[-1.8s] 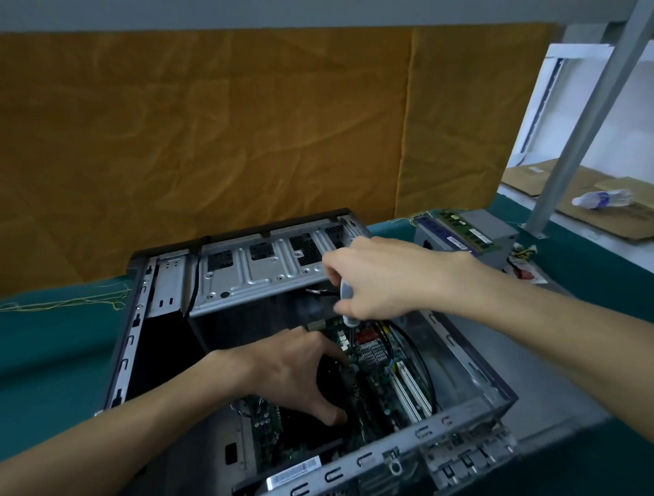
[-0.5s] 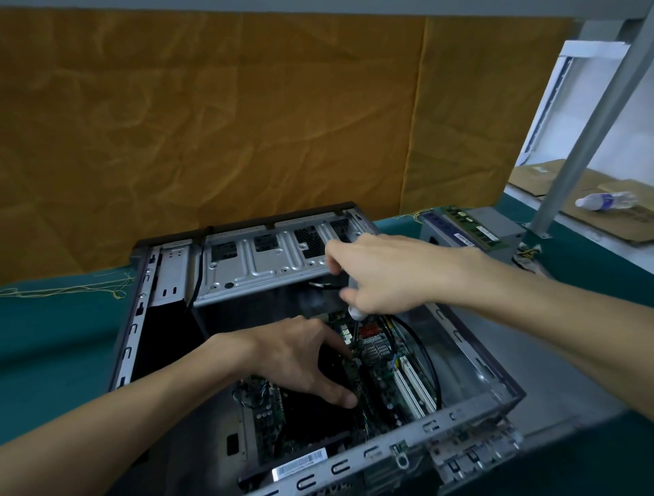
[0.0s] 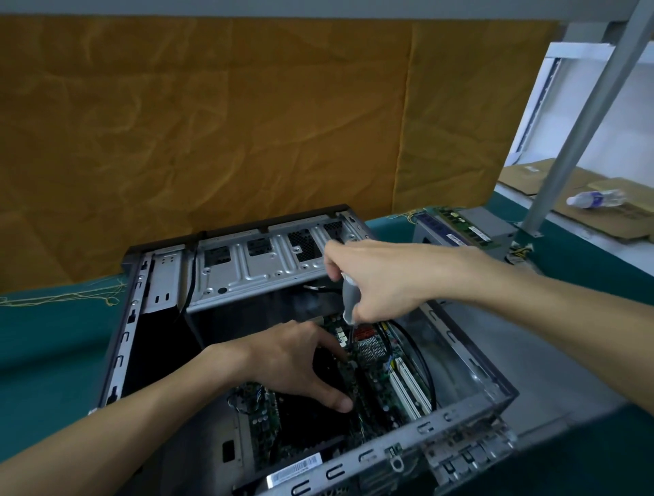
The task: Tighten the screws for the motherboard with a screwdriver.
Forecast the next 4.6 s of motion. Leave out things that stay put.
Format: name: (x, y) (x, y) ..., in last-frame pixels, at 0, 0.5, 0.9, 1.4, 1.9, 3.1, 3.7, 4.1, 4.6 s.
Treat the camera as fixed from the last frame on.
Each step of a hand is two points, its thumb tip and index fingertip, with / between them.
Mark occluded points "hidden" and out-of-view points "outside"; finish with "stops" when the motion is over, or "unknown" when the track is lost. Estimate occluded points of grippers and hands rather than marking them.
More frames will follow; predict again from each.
grey and white screwdriver: (350, 307) (359, 307) (358, 313) (357, 311) (350, 314) (357, 302) (356, 306) (483, 226) (445, 312)
left hand: (353, 404)/(349, 354) (365, 327)/(356, 317) (365, 325)/(360, 326) (358, 329)/(361, 325) (357, 333)/(345, 327) (332, 334)/(332, 342) (331, 334)/(333, 341) (329, 269)/(350, 280) (394, 261)/(398, 254)
right hand: (356, 311)/(340, 279) (344, 292)/(362, 271) (340, 289)/(337, 275) (334, 292)/(356, 279) (331, 299)/(355, 281) (348, 309)/(358, 289) (341, 311)/(360, 291) (496, 237)/(483, 237) (443, 314)/(450, 327)

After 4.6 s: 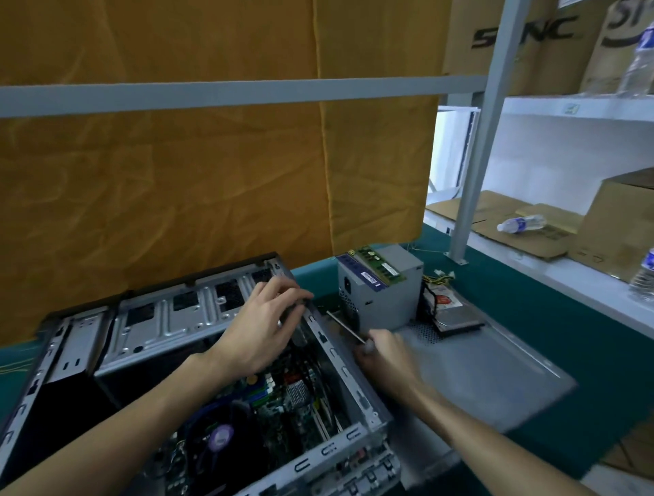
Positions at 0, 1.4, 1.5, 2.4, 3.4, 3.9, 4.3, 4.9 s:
grey and white screwdriver: (367, 346) (341, 350) (359, 360) (280, 294) (247, 289) (251, 291) (254, 294) (256, 293)
open desktop computer case: (209, 409) (202, 399) (203, 400) (169, 417) (164, 438) stops
black cable: (299, 388) (299, 388) (299, 388) (299, 388) (299, 388) (264, 373) (238, 361) (203, 346)
left hand: (303, 304)/(311, 296) (283, 286)/(281, 292) (297, 286)/(292, 290) (175, 285)/(169, 298) (109, 320)/(92, 335) (220, 370)/(206, 377) (211, 417)/(191, 431) (195, 326)/(187, 340)
right hand: (366, 348)/(371, 360) (309, 357)/(345, 351) (329, 375)/(361, 374) (248, 315)/(283, 298) (247, 291)/(243, 284) (240, 301)/(244, 291) (239, 302)/(258, 290) (244, 298)/(257, 291)

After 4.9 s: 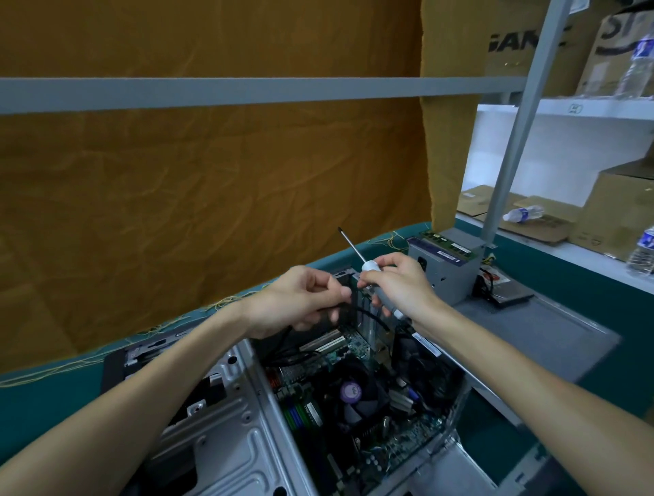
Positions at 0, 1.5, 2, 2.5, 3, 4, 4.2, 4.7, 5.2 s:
grey and white screwdriver: (370, 268) (353, 275) (350, 279) (355, 277) (360, 273) (399, 276) (388, 278) (352, 281) (349, 297)
black cable: (360, 309) (342, 349) stops
small screw: hidden hidden (291, 241) (292, 246) (290, 247) (340, 312) hidden hidden hidden
left hand: (350, 292)/(341, 306) (288, 246)/(293, 245) (287, 239)/(292, 236) (288, 244)/(297, 241) (287, 245)/(295, 249) (344, 318)/(335, 316) (353, 324)/(351, 314) (338, 330)/(347, 320) (332, 335)/(350, 317)
right hand: (361, 273)/(369, 266) (349, 281)/(351, 270) (346, 287)/(347, 273) (351, 290)/(351, 271) (356, 286)/(353, 265) (401, 270)/(413, 256) (381, 268)/(395, 254) (349, 287)/(346, 274) (351, 286)/(346, 274)

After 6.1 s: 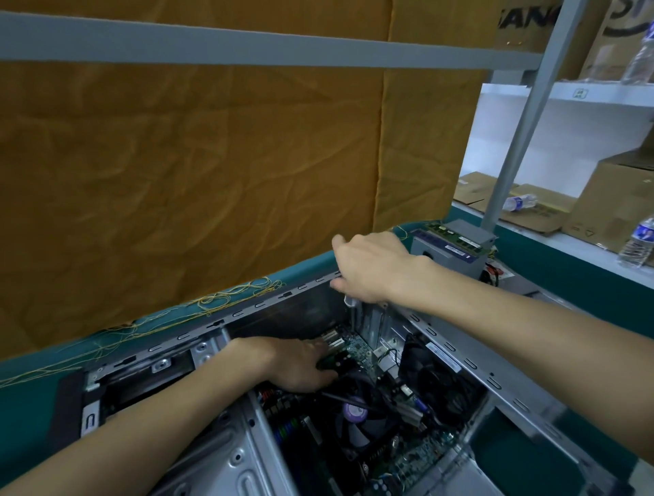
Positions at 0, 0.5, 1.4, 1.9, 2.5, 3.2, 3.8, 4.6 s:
black cable: (342, 399) (340, 399) (344, 401) (344, 392) (343, 390) (345, 390) (343, 387) (351, 372)
left hand: (340, 369)/(331, 335) (339, 371)/(336, 337) (339, 372)/(335, 340) (337, 361)/(333, 329) (335, 360)/(341, 336) (334, 363)/(340, 338) (327, 348)/(350, 327) (338, 349)/(354, 331)
right hand: (333, 275)/(345, 254) (336, 277)/(335, 257) (339, 282)/(342, 254) (332, 278)/(342, 256) (336, 285)/(352, 267) (347, 289)/(344, 264) (350, 288)/(348, 265) (352, 282)/(345, 271)

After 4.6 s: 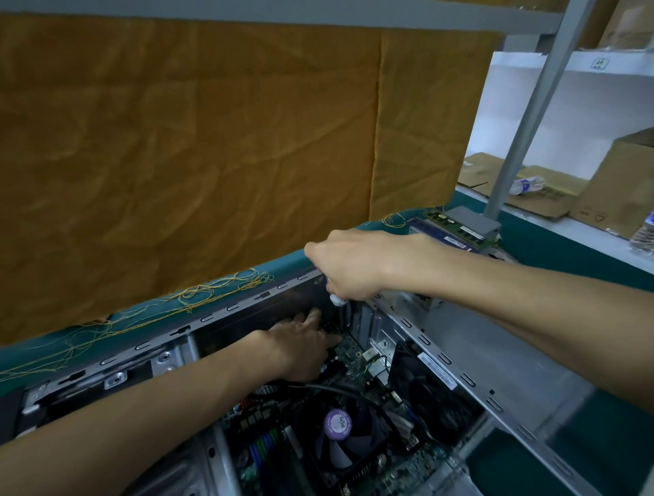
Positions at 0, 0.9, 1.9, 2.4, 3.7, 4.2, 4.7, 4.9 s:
grey and white screwdriver: (337, 299) (341, 301) (450, 274) (423, 306) (411, 249) (370, 296) (358, 305) (360, 307)
small screw: hidden hidden hidden hidden (368, 212) (311, 224) (289, 217) (290, 223)
left hand: (324, 350)/(343, 329) (325, 349)/(341, 331) (340, 278)/(361, 278) (357, 285)/(361, 269) (365, 223)/(372, 212) (309, 228)/(316, 220) (289, 215)/(297, 210) (290, 219)/(297, 214)
right hand: (338, 280)/(329, 268) (325, 284)/(335, 266) (452, 292)/(434, 280) (425, 309)/(427, 317) (366, 215)/(358, 222) (341, 289)/(340, 291) (336, 310)/(323, 296) (337, 315)/(324, 293)

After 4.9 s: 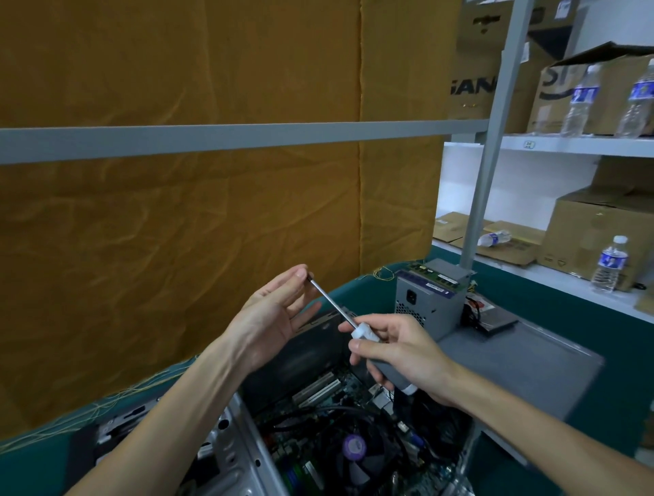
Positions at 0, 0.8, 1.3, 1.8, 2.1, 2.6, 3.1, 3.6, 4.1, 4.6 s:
grey and white screwdriver: (366, 335) (388, 319) (374, 328) (358, 342) (359, 349) (357, 353) (350, 349) (353, 355) (358, 354) (359, 355)
black cable: (342, 408) (342, 408) (342, 408) (342, 408) (342, 408) (341, 431) (341, 441) (340, 441) (341, 445) (342, 446)
small screw: (309, 275) (311, 334) hidden hidden hidden hidden hidden hidden hidden hidden
left hand: (309, 272)/(314, 268) (309, 339)/(310, 336) (343, 382)/(348, 381) (341, 385)/(359, 376) (341, 389)/(359, 382) (354, 406)/(348, 402) (354, 414)/(349, 401) (355, 414)/(368, 394) (352, 414)/(363, 396) (352, 414)/(355, 404)
right hand: (349, 343)/(338, 326) (396, 316)/(392, 304) (357, 320)/(371, 304) (344, 331)/(351, 318) (344, 337)/(352, 323) (356, 327)/(351, 312) (342, 335)/(343, 309) (337, 335)/(340, 305) (338, 329)/(344, 306) (340, 333)/(347, 310)

